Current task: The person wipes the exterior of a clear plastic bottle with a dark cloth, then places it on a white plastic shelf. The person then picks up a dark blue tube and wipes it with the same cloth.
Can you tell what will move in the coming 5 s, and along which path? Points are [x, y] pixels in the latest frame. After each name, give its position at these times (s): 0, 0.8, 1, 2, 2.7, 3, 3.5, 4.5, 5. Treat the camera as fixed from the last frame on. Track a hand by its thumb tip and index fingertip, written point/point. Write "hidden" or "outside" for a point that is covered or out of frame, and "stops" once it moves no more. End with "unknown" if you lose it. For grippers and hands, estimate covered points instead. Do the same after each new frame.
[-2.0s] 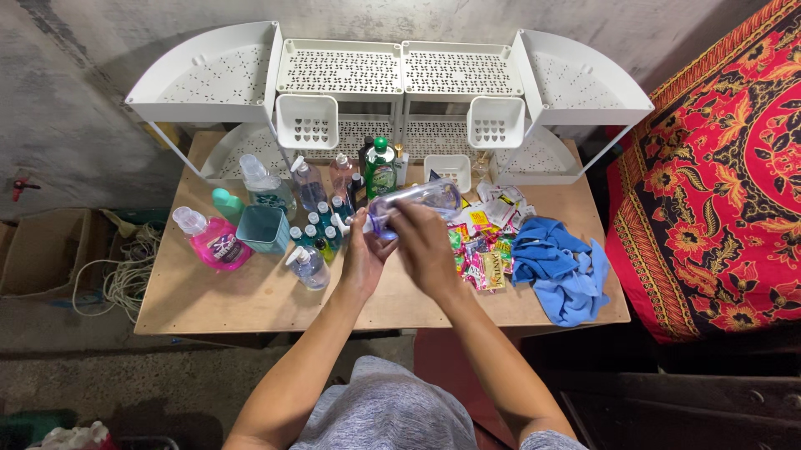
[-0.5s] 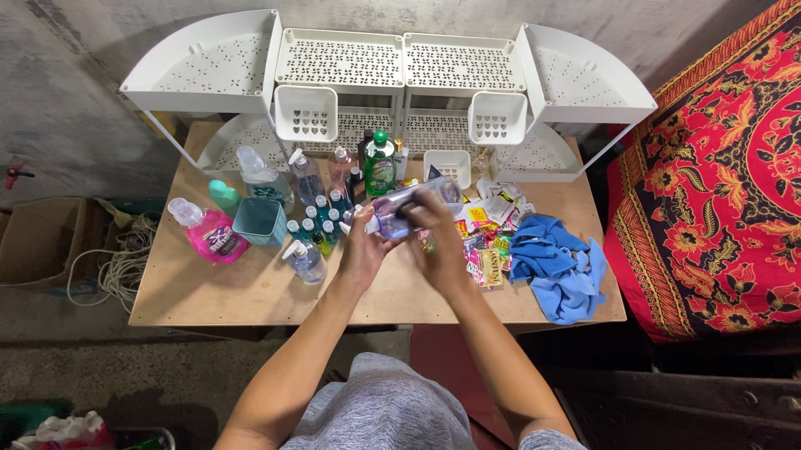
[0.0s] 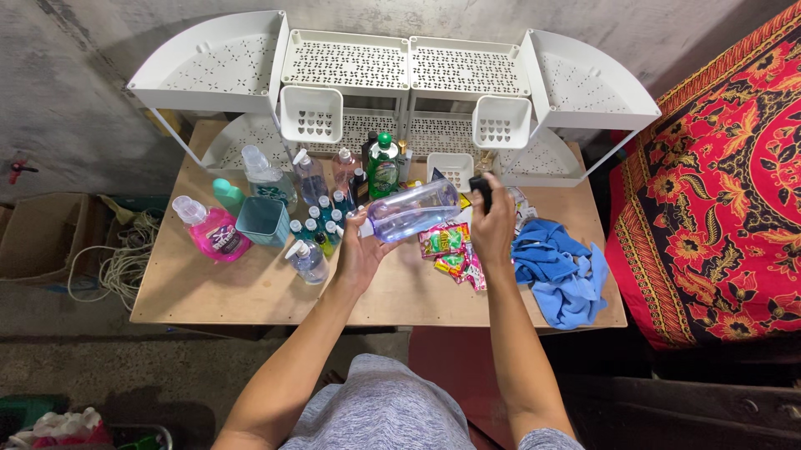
small dark cloth: [481, 190] [471, 187] [480, 186] [408, 207] [469, 191] [407, 215] [495, 187] [396, 216] [497, 192]
left hand: [363, 214]/[382, 201] [361, 215]/[383, 199] [361, 212]/[385, 197] [369, 212]/[386, 196] [366, 213]/[388, 201] [370, 217]/[391, 207] [367, 218]/[389, 204] [378, 219]/[389, 193] [369, 218]/[382, 194]
right hand: [476, 193]/[487, 176] [473, 189]/[479, 165] [485, 189]/[490, 166] [408, 225]/[403, 201] [465, 195]/[472, 174] [393, 239]/[390, 215] [495, 192]/[503, 174] [401, 242]/[393, 217] [499, 195]/[504, 176]

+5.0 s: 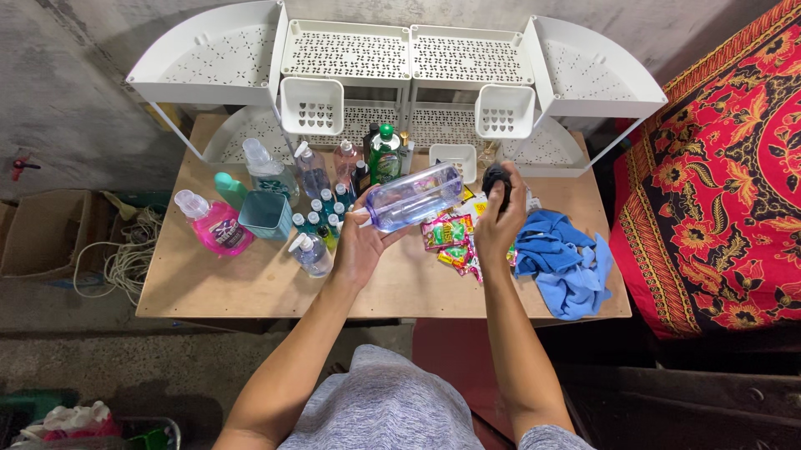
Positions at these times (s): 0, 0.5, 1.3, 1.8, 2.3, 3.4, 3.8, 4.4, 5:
clear bluish plastic pump bottle: [413, 198] [413, 202] [412, 205] [417, 198] [409, 202] [395, 207] [397, 198] [402, 199] [400, 192]
small dark cloth: [496, 183] [459, 180] [453, 183] [404, 212] [479, 178] [403, 206] [469, 196] [433, 192] [391, 205]
left hand: [366, 211]/[379, 186] [372, 222]/[381, 187] [379, 230]/[382, 189] [381, 226]/[385, 184] [374, 222]/[377, 182] [377, 208]/[398, 179] [354, 208]/[371, 168] [362, 212]/[374, 173] [362, 211]/[370, 171]
right hand: [498, 186]/[503, 167] [455, 195]/[454, 170] [462, 199]/[456, 176] [410, 232]/[406, 213] [477, 188]/[480, 173] [403, 225]/[400, 208] [466, 205]/[466, 188] [433, 203]/[428, 184] [403, 220]/[393, 203]

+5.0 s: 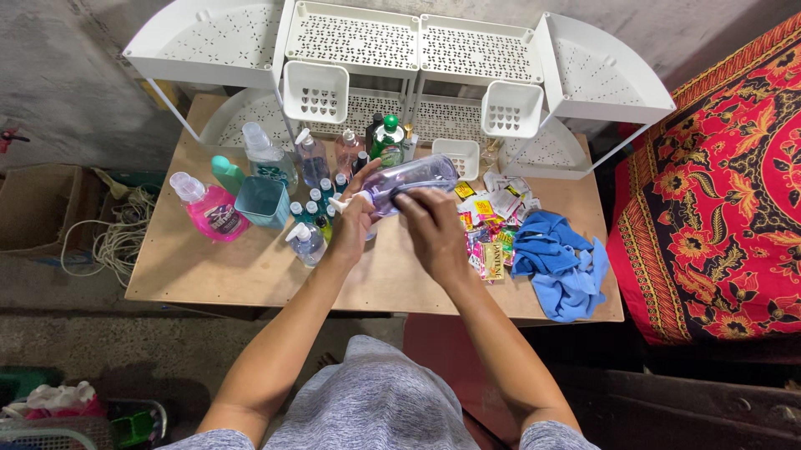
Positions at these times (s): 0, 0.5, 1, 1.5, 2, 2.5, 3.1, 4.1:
small dark cloth: [400, 196] [474, 177] [407, 199] [461, 170] [466, 181] [394, 202] [423, 194] [417, 194]
left hand: [368, 202]/[379, 161] [365, 209]/[372, 168] [372, 210]/[380, 169] [372, 209]/[375, 171] [370, 202]/[372, 171] [369, 193]/[375, 176] [369, 193]/[378, 183] [368, 198]/[381, 178]
right hand: [411, 213]/[402, 194] [472, 180]/[474, 159] [407, 215]/[401, 193] [461, 188]/[468, 158] [466, 186]/[473, 162] [401, 225]/[391, 203] [423, 216]/[426, 184] [417, 212]/[417, 182]

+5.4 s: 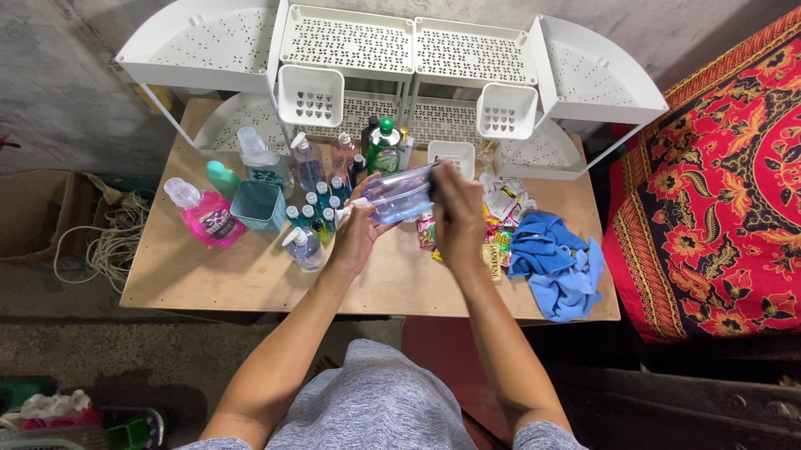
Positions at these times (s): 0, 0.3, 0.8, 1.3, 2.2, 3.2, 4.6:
small dark cloth: [438, 183] [424, 193] [427, 186] [477, 179] [471, 186] [383, 210] [439, 190]
right hand: [438, 200]/[438, 169] [424, 207]/[418, 182] [428, 215]/[430, 178] [479, 195]/[481, 168] [474, 196]/[479, 175] [401, 231]/[394, 208] [442, 205]/[443, 181]

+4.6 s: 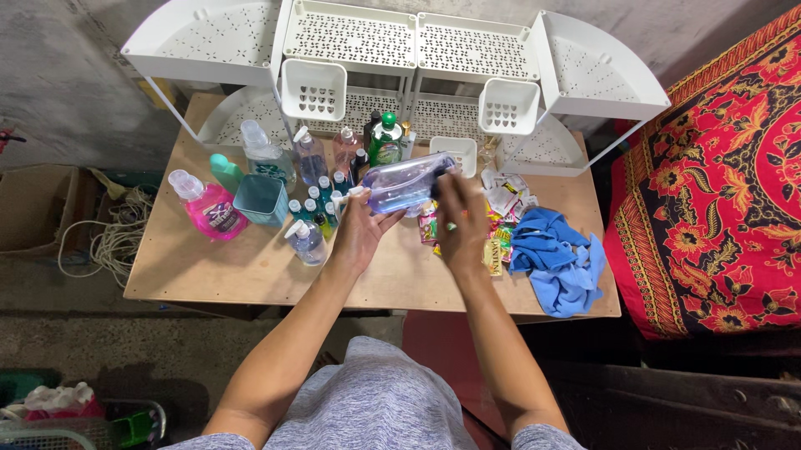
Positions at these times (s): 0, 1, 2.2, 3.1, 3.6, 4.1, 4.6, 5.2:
small dark cloth: [441, 185] [406, 199] [476, 169] [444, 166] [460, 182] [403, 198] [468, 171] [461, 181]
left hand: [365, 193]/[382, 184] [367, 191]/[380, 179] [367, 196]/[372, 171] [370, 198]/[375, 170] [365, 200]/[371, 173] [358, 191]/[371, 171] [354, 187]/[378, 179] [350, 191]/[374, 182]
right hand: [444, 200]/[444, 175] [411, 211]/[408, 191] [480, 180]/[480, 152] [448, 183]/[443, 161] [462, 180]/[459, 165] [409, 220]/[403, 188] [456, 200]/[467, 164] [470, 177]/[469, 162]

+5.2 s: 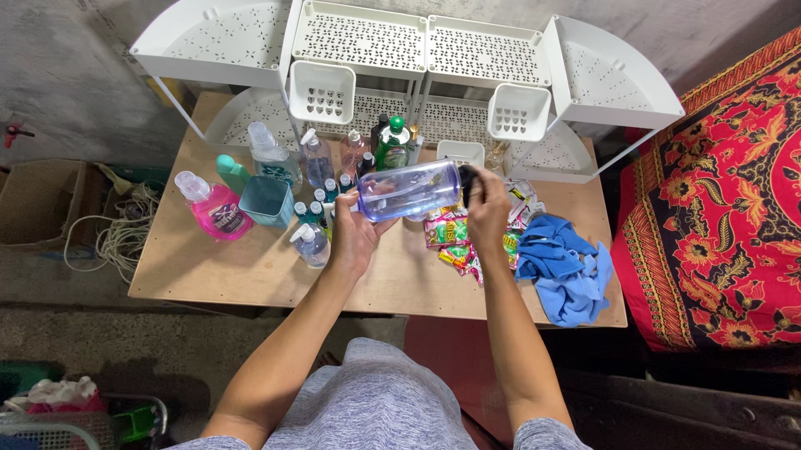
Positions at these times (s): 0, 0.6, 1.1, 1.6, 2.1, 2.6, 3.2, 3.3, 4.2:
small dark cloth: [468, 183] [421, 195] [498, 165] [453, 179] [403, 198] [495, 181] [455, 195] [476, 182] [493, 180]
left hand: [356, 192]/[380, 183] [365, 189]/[387, 182] [362, 187]/[384, 180] [363, 193]/[377, 180] [375, 192]/[392, 174] [358, 188]/[377, 174] [364, 185]/[389, 183] [359, 186]/[382, 181] [368, 190]/[379, 175]
right hand: [477, 179]/[477, 164] [420, 212]/[410, 187] [491, 181]/[498, 160] [457, 194]/[452, 178] [405, 210]/[408, 189] [497, 188]/[504, 158] [454, 206]/[450, 185] [482, 193]/[483, 164] [492, 187]/[503, 155]

